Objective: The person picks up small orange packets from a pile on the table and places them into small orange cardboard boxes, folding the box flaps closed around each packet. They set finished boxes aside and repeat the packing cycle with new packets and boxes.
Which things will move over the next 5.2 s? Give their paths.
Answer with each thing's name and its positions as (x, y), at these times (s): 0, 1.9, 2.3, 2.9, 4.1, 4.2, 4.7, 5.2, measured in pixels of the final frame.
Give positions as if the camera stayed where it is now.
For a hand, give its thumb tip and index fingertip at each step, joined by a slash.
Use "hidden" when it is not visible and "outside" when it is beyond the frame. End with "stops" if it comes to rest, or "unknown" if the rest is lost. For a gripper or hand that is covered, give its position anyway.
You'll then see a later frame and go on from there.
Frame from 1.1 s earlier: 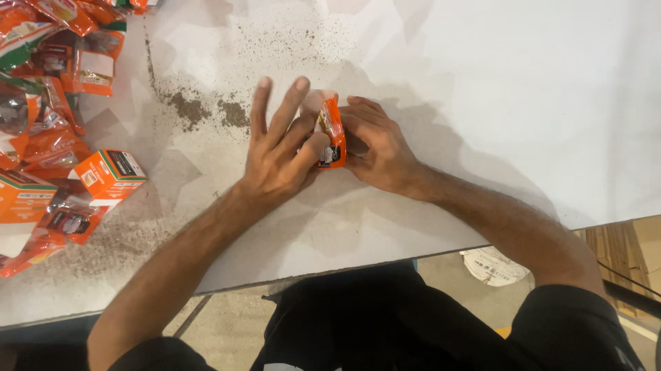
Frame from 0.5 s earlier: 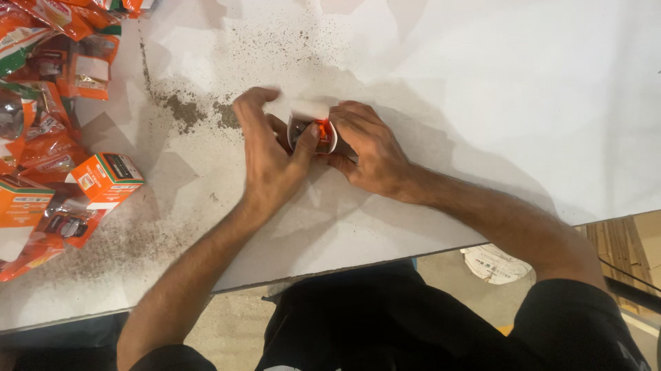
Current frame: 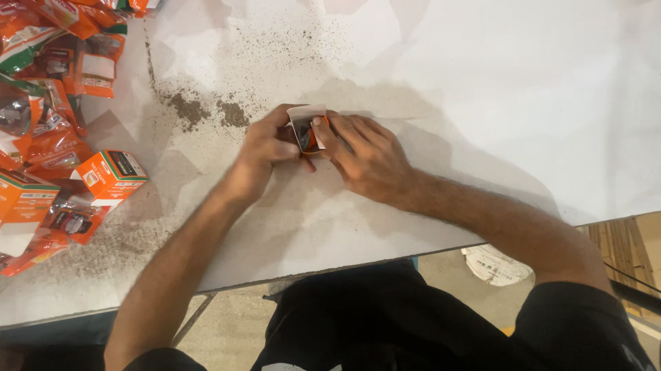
small orange cardboard box: hidden (347, 88) (330, 101) (315, 121) (311, 129) (311, 129) (317, 132) (371, 41)
orange plastic packet: hidden hidden outside (322, 131) hidden hidden hidden hidden
right hand: (324, 154)/(315, 119) (335, 123)/(355, 63) (337, 131)/(348, 76) (330, 150)/(324, 110) (327, 149)/(320, 128) (327, 149)/(327, 135) (335, 148)/(335, 127) (340, 93)/(362, 47)

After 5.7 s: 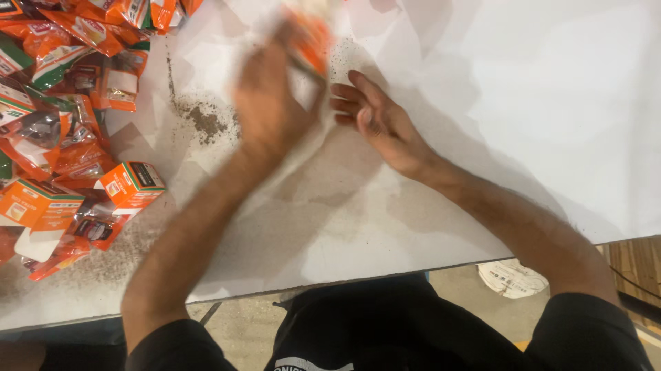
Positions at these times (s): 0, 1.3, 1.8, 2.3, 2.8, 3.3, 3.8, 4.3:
small orange cardboard box: (308, 39) (248, 77) stops
orange and green plastic packet: hidden (207, 103) (332, 174) (336, 145) (328, 150) (316, 139) hidden hidden
left hand: (318, 57)/outside (216, 111)/(196, 99) (325, 203)/(320, 191) (341, 153)/(337, 148) (331, 155)/(325, 137) (318, 136)/(309, 134) (321, 153)/(321, 139) (327, 168)/(320, 156)

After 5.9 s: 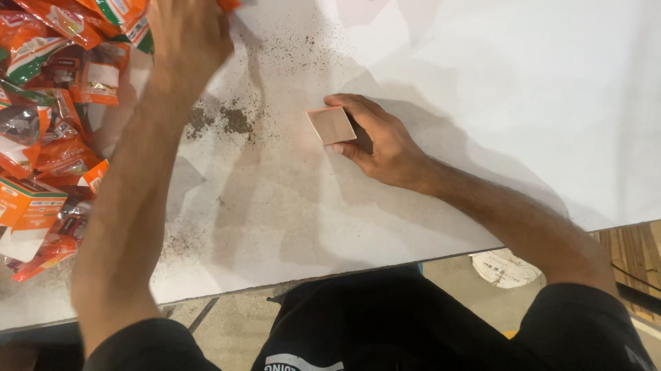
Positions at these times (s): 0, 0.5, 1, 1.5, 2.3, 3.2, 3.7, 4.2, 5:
small orange cardboard box: (332, 126) (330, 138) (325, 129) (325, 127) (319, 126) (323, 135) (350, 80) hidden hidden
orange and green plastic packet: (227, 5) (326, 144) (328, 134) (320, 126) (312, 126) hidden hidden hidden hidden
small orange cardboard box: hidden hidden hidden hidden hidden hidden hidden (265, 8) (327, 122)
left hand: (212, 23)/outside (332, 157)/(327, 137) (330, 145)/(319, 125) (312, 134)/(318, 121) (315, 121)/(310, 121) (325, 152)/(318, 140) (296, 111)/(297, 94) (296, 14)/(289, 12) (249, 21)/(243, 5)
right hand: (333, 150)/(329, 101) (330, 159)/(329, 116) (332, 157)/(337, 111) (328, 162)/(332, 115) (331, 156)/(326, 123) (332, 154)/(345, 133) (339, 100)/(361, 58) (325, 119)/(358, 69) (333, 151)/(336, 103)

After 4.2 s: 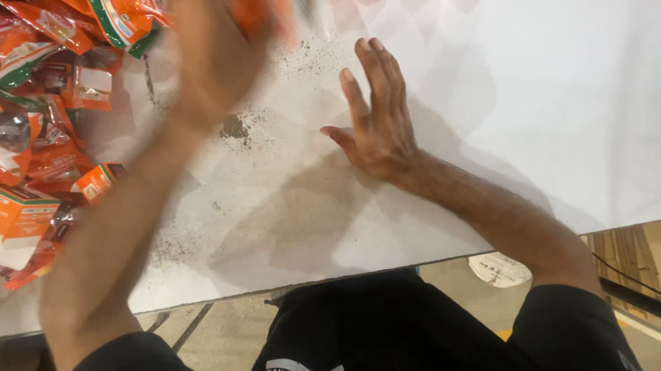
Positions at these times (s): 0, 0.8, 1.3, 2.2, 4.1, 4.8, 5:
small orange cardboard box: (258, 15) (323, 130) (316, 118) (310, 127) outside stops
orange and green plastic packet: hidden (240, 13) (315, 122) (305, 123) hidden hidden hidden
orange and green plastic packet: (214, 30) (214, 30) (214, 30) (214, 30) (214, 30) (258, 80) (322, 141)
left hand: (289, 21)/(282, 19) (243, 25)/(236, 10) (311, 145)/(303, 128) (308, 117)/(296, 114) (205, 63)/(206, 48) (259, 92)/(252, 74) (310, 161)/(308, 150)
right hand: (320, 125)/(352, 76) (328, 156)/(331, 109) (325, 153)/(331, 108) (327, 150)/(317, 124) (322, 137)/(353, 64) (330, 154)/(331, 109) (327, 157)/(321, 109)

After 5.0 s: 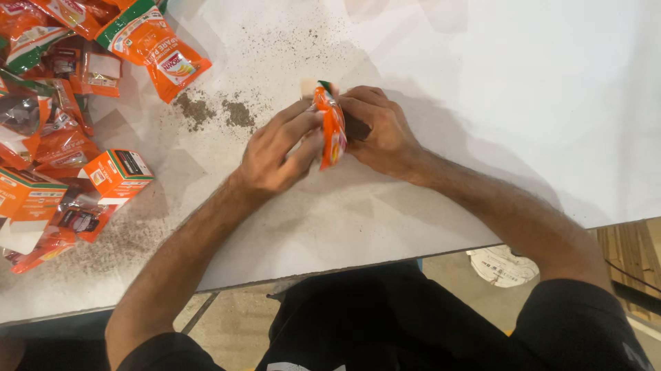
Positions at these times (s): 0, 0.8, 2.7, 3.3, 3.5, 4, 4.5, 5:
small orange cardboard box: (325, 111) (318, 110) outside stops
orange and green plastic packet: (328, 126) (315, 112) hidden hidden hidden hidden hidden hidden
orange and green plastic packet: (155, 49) (155, 49) (155, 49) (193, 82) (273, 120) (321, 116) (319, 120) (313, 122)
left hand: (316, 148)/(314, 135) (317, 112)/(314, 102) outside (193, 88)/(203, 66) (271, 132)/(279, 103) (328, 136)/(326, 111) (318, 112)/(314, 101) (299, 108)/(318, 105)
right hand: (332, 146)/(327, 97) (332, 140)/(325, 102) (331, 121)/(343, 62) (329, 143)/(325, 85) (329, 147)/(329, 97) (330, 143)/(329, 104) (328, 146)/(329, 92) (332, 133)/(325, 94)

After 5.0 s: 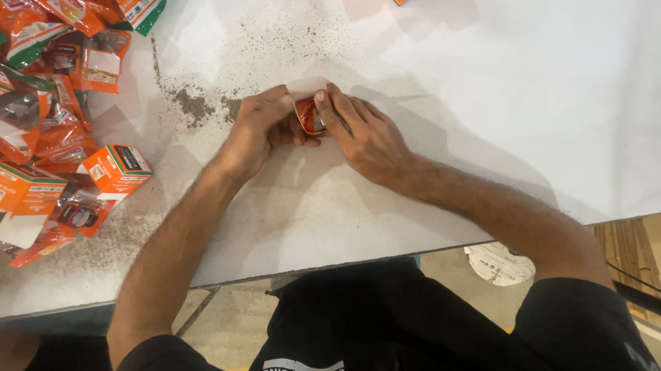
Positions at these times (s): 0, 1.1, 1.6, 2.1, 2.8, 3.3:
small orange cardboard box: (310, 111) (335, 89) outside stops
small orange cardboard box: hidden hidden hidden (324, 93) (324, 117) (312, 118)
left hand: (296, 104)/(315, 102) (300, 132)/(298, 104) outside (168, 12)/(153, 2) (335, 139)/(320, 114) (310, 111)/(282, 91)
right hand: (330, 130)/(322, 90) (334, 106)/(336, 64) (318, 129)/(328, 67) (321, 121)/(342, 52) (331, 134)/(325, 93) (323, 147)/(324, 98)

